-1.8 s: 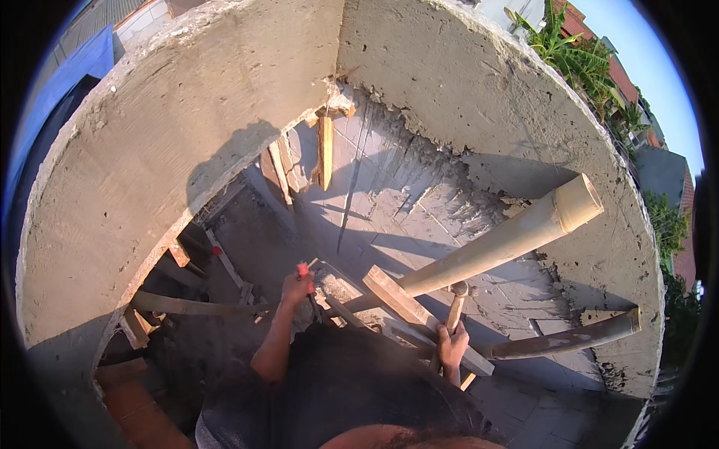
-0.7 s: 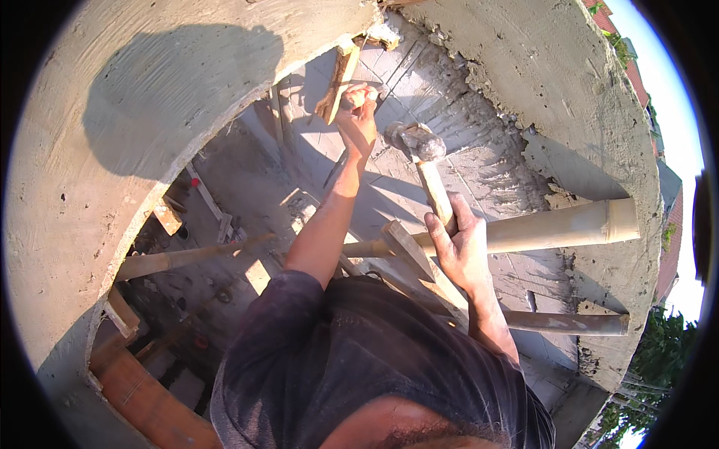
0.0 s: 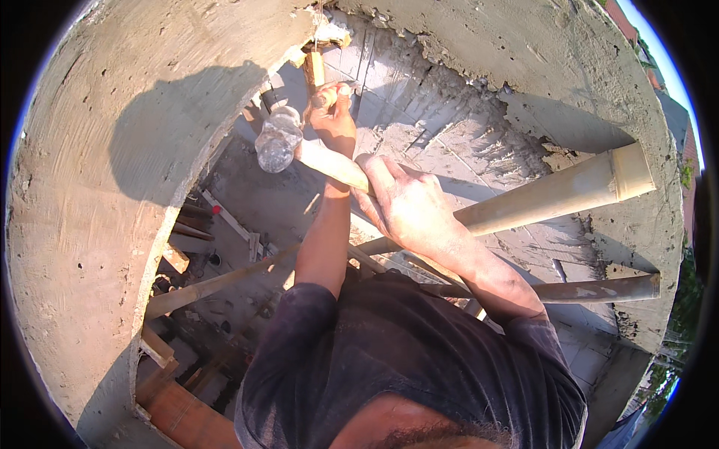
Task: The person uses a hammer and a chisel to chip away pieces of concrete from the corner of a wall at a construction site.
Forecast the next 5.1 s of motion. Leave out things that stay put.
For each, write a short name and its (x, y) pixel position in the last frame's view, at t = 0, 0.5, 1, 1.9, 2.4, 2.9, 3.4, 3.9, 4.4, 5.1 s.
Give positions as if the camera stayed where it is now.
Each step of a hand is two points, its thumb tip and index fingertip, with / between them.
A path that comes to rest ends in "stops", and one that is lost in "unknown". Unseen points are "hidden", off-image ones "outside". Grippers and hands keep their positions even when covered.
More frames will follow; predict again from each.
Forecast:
ball-peen hammer with wooden handle: (331, 164) (302, 140) (331, 109) (376, 157) (357, 166) (320, 143) (327, 147) (334, 115) (319, 104) (456, 79)
chisel with red handle: (334, 95) (332, 84) (340, 81) (330, 98) (340, 94) (338, 95) (337, 81) (347, 77) (341, 66) (318, 69)
left hand: (344, 89)/(339, 86) (348, 82)/(339, 79) (353, 81)/(347, 79) (334, 97)/(330, 92) (347, 93)/(343, 99) (348, 93)/(345, 92) (353, 76)/(349, 77) (363, 77)/(355, 74) (356, 66)/(349, 67) (333, 62)/(329, 62)
right hand: (360, 192)/(369, 168) (334, 170)/(345, 144) (359, 146)/(367, 132) (385, 192)/(399, 181) (377, 199)/(388, 183) (351, 175)/(366, 158) (358, 166)/(373, 150) (363, 147)/(375, 134) (344, 138)/(360, 116) (441, 104)/(450, 105)

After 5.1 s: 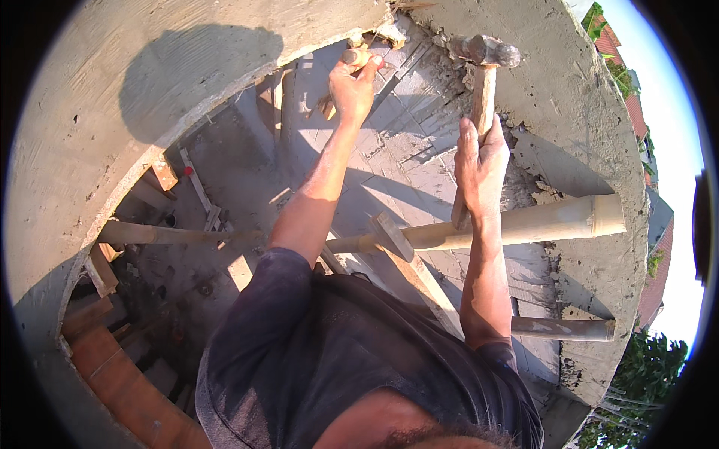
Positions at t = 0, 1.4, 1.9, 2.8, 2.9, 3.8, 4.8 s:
ball-peen hammer with wooden handle: (482, 107) (416, 69) (439, 32) (519, 94) (515, 88) (446, 36) (518, 24)
chisel with red handle: (362, 59) (384, 60) (389, 52) (378, 52) (386, 50) (401, 45) (406, 28)
left hand: (378, 59)/(374, 57) (400, 62)/(391, 59) (399, 63)/(389, 51) (387, 51)/(383, 48) (395, 52)/(389, 45) (407, 48)/(397, 41) (418, 37)/(407, 26)
right hand: (464, 121)/(468, 126) (432, 95)/(449, 87) (435, 68)/(455, 71) (506, 121)/(510, 124) (503, 119)/(510, 124) (459, 70)/(480, 70) (481, 12)/(500, 6)

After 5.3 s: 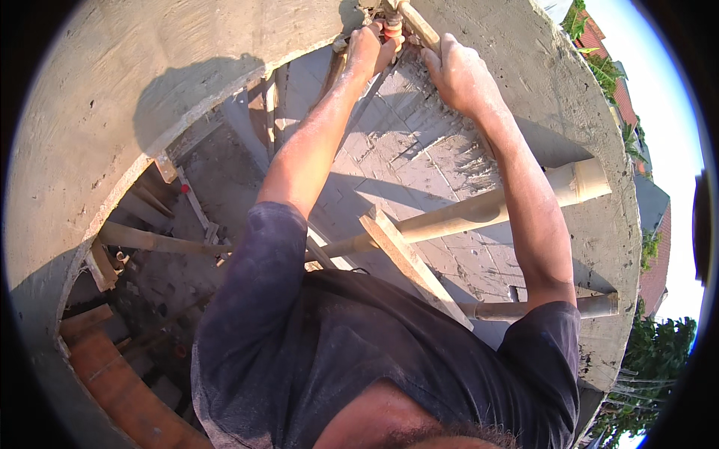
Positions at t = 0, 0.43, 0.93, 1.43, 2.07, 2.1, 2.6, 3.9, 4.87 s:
ball-peen hammer with wooden handle: (422, 28) (502, 48) (508, 43) (476, 5) (439, 39) (435, 33) outside (467, 141) (436, 204)
chisel with red handle: (393, 29) (371, 40) (383, 24) (387, 28) (390, 26) (385, 27) (394, 16) (387, 28) (313, 138)
left hand: (399, 41)/(391, 32) (377, 41)/(372, 34) (392, 29)/(387, 18) (398, 34)/(393, 25) (396, 31)/(390, 26) (394, 30)/(387, 25) (399, 25)/(392, 16) (402, 41)/(390, 35) (325, 139)/(321, 123)
right hand: (424, 47)/(443, 50) (484, 65)/(486, 74) (484, 76)/(492, 79) (463, 49)/(489, 53) (441, 55)/(464, 58) (439, 53)/(465, 58) (434, 23)/(459, 26) (453, 161)/(447, 163) (421, 226)/(427, 226)

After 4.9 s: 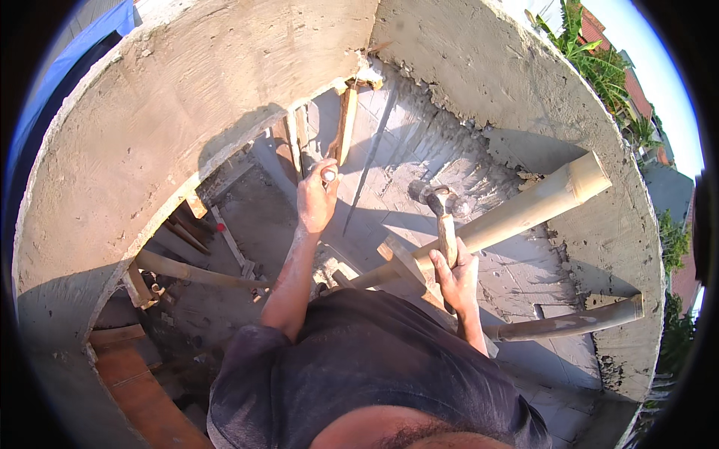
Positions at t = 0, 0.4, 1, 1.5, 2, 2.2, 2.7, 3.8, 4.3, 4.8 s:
ball-peen hammer with wooden handle: (446, 230) (466, 217) (377, 137) (466, 42) (439, 35) (420, 26) (464, 19) (430, 56) (462, 47) (537, 37)
chisel with red handle: (329, 176) (366, 68) (374, 66) (373, 54) (380, 49) (376, 50) (396, 40) (400, 45) (413, 50) (400, 47)
left hand: (341, 176)/(335, 162) (383, 75)/(379, 60) (394, 72)/(390, 59) (384, 63)/(379, 57) (398, 53)/(392, 46) (395, 53)/(387, 47) (409, 51)/(400, 39) (415, 52)/(405, 39) (423, 62)/(416, 44) (407, 59)/(407, 47)
right hand: (432, 252)/(439, 252) (445, 231)/(451, 230) (409, 173)/(430, 150) (415, 52)/(437, 20) (441, 62)/(459, 45) (433, 55)/(453, 42) (423, 34)/outside (448, 91)/(471, 91) (458, 79)/(484, 87) (490, 59)/(503, 62)

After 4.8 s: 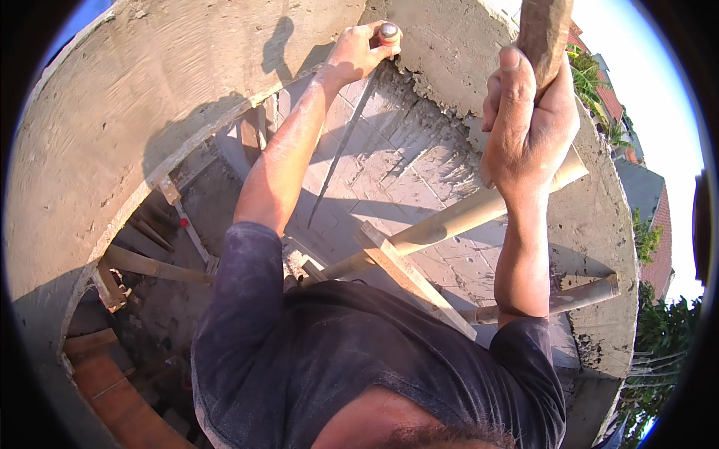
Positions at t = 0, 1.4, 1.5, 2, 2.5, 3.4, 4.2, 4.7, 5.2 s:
ball-peen hammer with wooden handle: (543, 39) (444, 268) (442, 259) (388, 230) (382, 228) (524, 157) (446, 20) (452, 11) outside
chisel with red handle: (389, 36) (337, 117) (323, 133) (259, 308) (265, 298) (362, 27) (398, 24) (401, 18) (407, 15)
left hand: (395, 47)/(395, 36) (330, 96)/(336, 101) (322, 111)/(328, 118) (267, 284)/(262, 294) (270, 294)/(262, 290) (378, 30)/(378, 27) (413, 30)/(404, 21) (416, 26)/(404, 20) (420, 31)/(405, 20)
right hand: (501, 52)/(507, 56) (428, 284)/(428, 289) (426, 273)/(429, 277) (379, 244)/(385, 246) (369, 240)/(373, 240) (507, 181)/(501, 176) (470, 53)/(494, 50) (477, 39)/(499, 41) (471, 41)/(486, 38)

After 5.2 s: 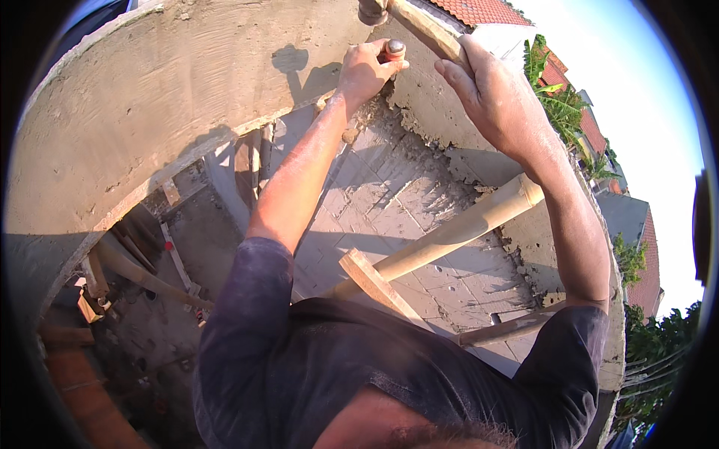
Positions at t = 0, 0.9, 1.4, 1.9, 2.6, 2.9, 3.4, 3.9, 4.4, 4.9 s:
ball-peen hammer with wooden handle: (427, 30) (454, 37) (518, 32) (452, 144) (478, 165) (502, 141) (448, 87) (514, 69) (592, 111) (484, 87)
chisel with red handle: (393, 53) (389, 53) (388, 52) (380, 72) (400, 59) stops
left hand: (403, 68)/(391, 58) (398, 65)/(388, 51) (401, 66)/(391, 51) (389, 90)/(376, 78) (414, 78)/(404, 57) (409, 84)/(400, 59) (410, 81)/(395, 62) (413, 80)/(401, 64) stops
right hand: (443, 73)/(457, 70) (453, 64)/(468, 66) (481, 30)/(481, 35) (438, 167)/(435, 170) (466, 185)/(455, 190) (484, 164)/(472, 165) (438, 110)/(451, 122) (492, 84)/(485, 93) (558, 107)/(534, 92) (453, 98)/(458, 103)

